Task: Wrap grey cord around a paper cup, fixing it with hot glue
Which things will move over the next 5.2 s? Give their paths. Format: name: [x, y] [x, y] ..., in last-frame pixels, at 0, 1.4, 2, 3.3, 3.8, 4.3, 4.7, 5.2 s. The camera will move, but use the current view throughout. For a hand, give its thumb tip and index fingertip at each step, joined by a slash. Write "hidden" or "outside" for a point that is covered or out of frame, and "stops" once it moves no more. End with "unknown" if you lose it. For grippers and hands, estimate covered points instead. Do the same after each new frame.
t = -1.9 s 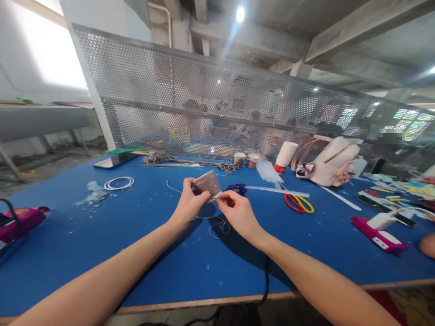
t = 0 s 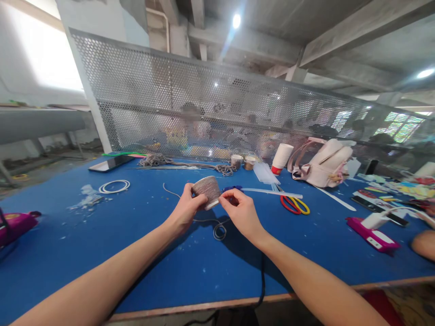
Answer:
left hand: [206, 199]/[200, 190] [207, 197]/[202, 182] [209, 202]/[210, 198] [215, 205]/[214, 199] [214, 205]/[212, 199] [213, 198]/[209, 200] [208, 192]/[201, 204] [206, 193]/[202, 189]

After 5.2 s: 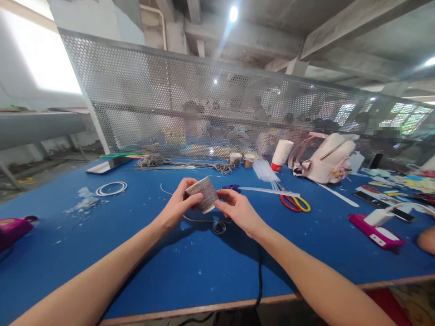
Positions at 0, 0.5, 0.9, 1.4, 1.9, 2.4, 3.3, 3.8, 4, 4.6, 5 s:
left hand: [202, 193]/[199, 189] [210, 202]/[201, 178] [208, 199]/[198, 176] [204, 199]/[198, 179] [209, 200]/[204, 180] [211, 200]/[204, 185] [217, 203]/[210, 194] [214, 202]/[207, 192] [213, 202]/[206, 192] stops
right hand: [214, 203]/[213, 196] [212, 207]/[218, 200] [216, 205]/[218, 200] [214, 211]/[210, 207] [217, 204]/[214, 209] [217, 204]/[215, 208] [213, 209]/[212, 215] [221, 200]/[221, 204] [222, 198]/[222, 203] stops

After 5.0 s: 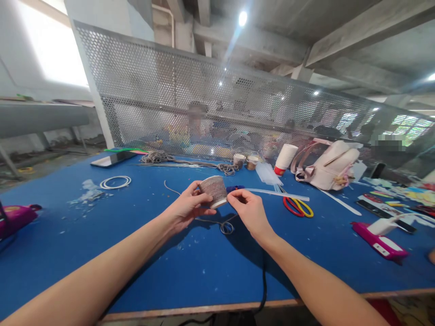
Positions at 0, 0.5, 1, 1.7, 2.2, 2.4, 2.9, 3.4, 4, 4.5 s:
cord-wrapped paper cup: [215, 191] [215, 189] [213, 188] [201, 181] [201, 188] [199, 189] [193, 191] stops
grey cord: [226, 225] [225, 226] [225, 226] [223, 227] [222, 228] [222, 230] [220, 232] [212, 224] [210, 226] [218, 230]
blue hot glue gun: [236, 188] [236, 188] [236, 188] [236, 188] [237, 195] [236, 192] [233, 197] [230, 205] [227, 210] [231, 206]
left hand: [216, 198]/[208, 188] [214, 198]/[210, 179] [219, 204]/[209, 180] [208, 194]/[193, 174] [208, 200]/[193, 183] [205, 201]/[189, 185] [200, 203]/[184, 187] stops
right hand: [228, 196]/[228, 200] [227, 197]/[227, 201] [224, 201]/[225, 205] [231, 238]/[227, 240] [233, 209]/[234, 196] [234, 207]/[229, 203] [226, 221]/[226, 215] [223, 228]/[220, 222] [224, 230]/[222, 221] [225, 226]/[223, 221]

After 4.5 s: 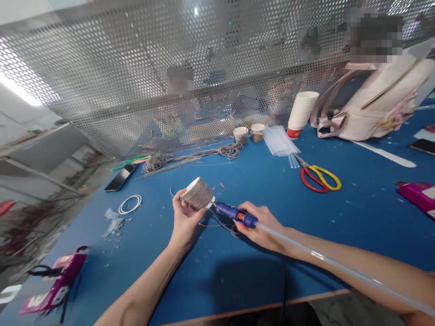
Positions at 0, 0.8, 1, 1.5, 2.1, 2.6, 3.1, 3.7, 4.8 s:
cord-wrapped paper cup: [198, 195] [198, 196] [199, 197] [196, 196] [197, 197] [196, 198] [194, 193] [200, 195] [215, 207]
blue hot glue gun: [236, 215] [239, 215] [241, 213] [242, 212] [242, 211] [240, 211] [243, 182] [245, 190] [245, 190]
left hand: [208, 209]/[186, 193] [205, 210]/[188, 189] [204, 211]/[189, 188] [200, 213]/[187, 185] [198, 212]/[189, 185] [194, 211]/[191, 184] [197, 209]/[184, 182] [207, 211]/[188, 186] [221, 224]/[206, 200]
right hand: [238, 223]/[235, 217] [239, 223]/[238, 220] [239, 222]/[242, 221] [239, 221]/[243, 222] [239, 221]/[246, 221] [238, 220]/[245, 221] [240, 189]/[238, 185] [254, 216]/[256, 216] [230, 222]/[228, 225]

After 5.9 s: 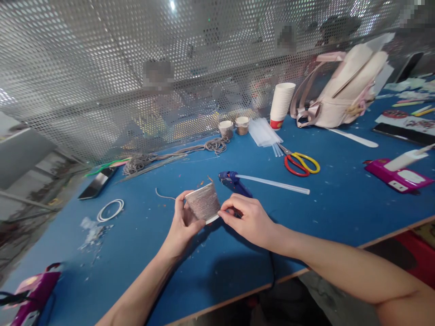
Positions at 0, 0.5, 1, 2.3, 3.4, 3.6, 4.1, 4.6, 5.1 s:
grey cord: [218, 214] [218, 215] [218, 215] [218, 215] [215, 217] [215, 218] [218, 218] [215, 223] [216, 219]
left hand: [208, 219]/[194, 195] [206, 222]/[193, 194] [204, 222]/[190, 188] [207, 216]/[187, 183] [211, 219]/[194, 197] [212, 219]/[193, 196] [212, 221]/[195, 196] [211, 226]/[194, 192] [209, 225]/[192, 190]
right hand: [222, 211]/[223, 218] [221, 213]/[223, 219] [221, 215]/[222, 219] [221, 215]/[219, 216] [219, 217]/[218, 219] [220, 216]/[219, 224] [222, 215]/[222, 222] [219, 221]/[221, 225] [219, 217]/[221, 222]

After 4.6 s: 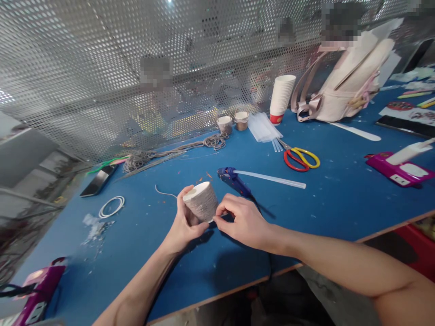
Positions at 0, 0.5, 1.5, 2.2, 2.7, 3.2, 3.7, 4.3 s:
cord-wrapped paper cup: [201, 202] [199, 201] [189, 195] [186, 192] stops
grey cord: [213, 218] [214, 215] [219, 246] stops
blue hot glue gun: [232, 178] [232, 178] [234, 179] [230, 202] [227, 212] [228, 213] [228, 213] [231, 210]
left hand: [210, 222]/[193, 189] [207, 221]/[190, 186] [195, 211]/[179, 181] [193, 202]/[178, 181] [196, 203]/[175, 183] [196, 203]/[175, 184] [193, 205]/[177, 182] [192, 207]/[178, 182]
right hand: [217, 217]/[219, 221] [217, 213]/[219, 218] [249, 191]/[248, 183] [227, 209]/[231, 208] [224, 220]/[228, 218] [227, 219]/[231, 217] [226, 221]/[231, 217] [227, 216]/[234, 217]

